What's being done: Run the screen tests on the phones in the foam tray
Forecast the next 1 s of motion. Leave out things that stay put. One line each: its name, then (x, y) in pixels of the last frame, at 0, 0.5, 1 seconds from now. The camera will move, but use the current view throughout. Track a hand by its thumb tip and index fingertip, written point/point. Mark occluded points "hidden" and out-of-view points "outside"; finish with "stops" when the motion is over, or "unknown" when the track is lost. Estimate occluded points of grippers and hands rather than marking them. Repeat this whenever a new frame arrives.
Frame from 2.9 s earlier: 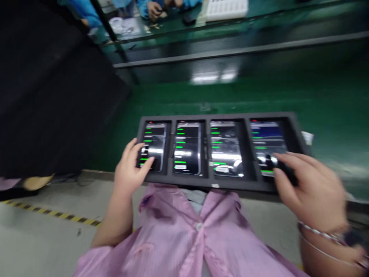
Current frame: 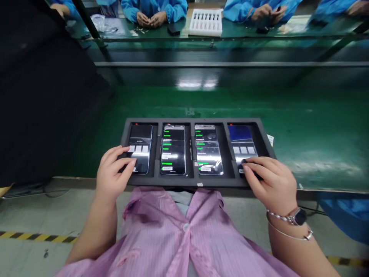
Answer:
left hand: (132, 160)/(135, 161) (141, 160)/(136, 146) (162, 169)/(157, 154)

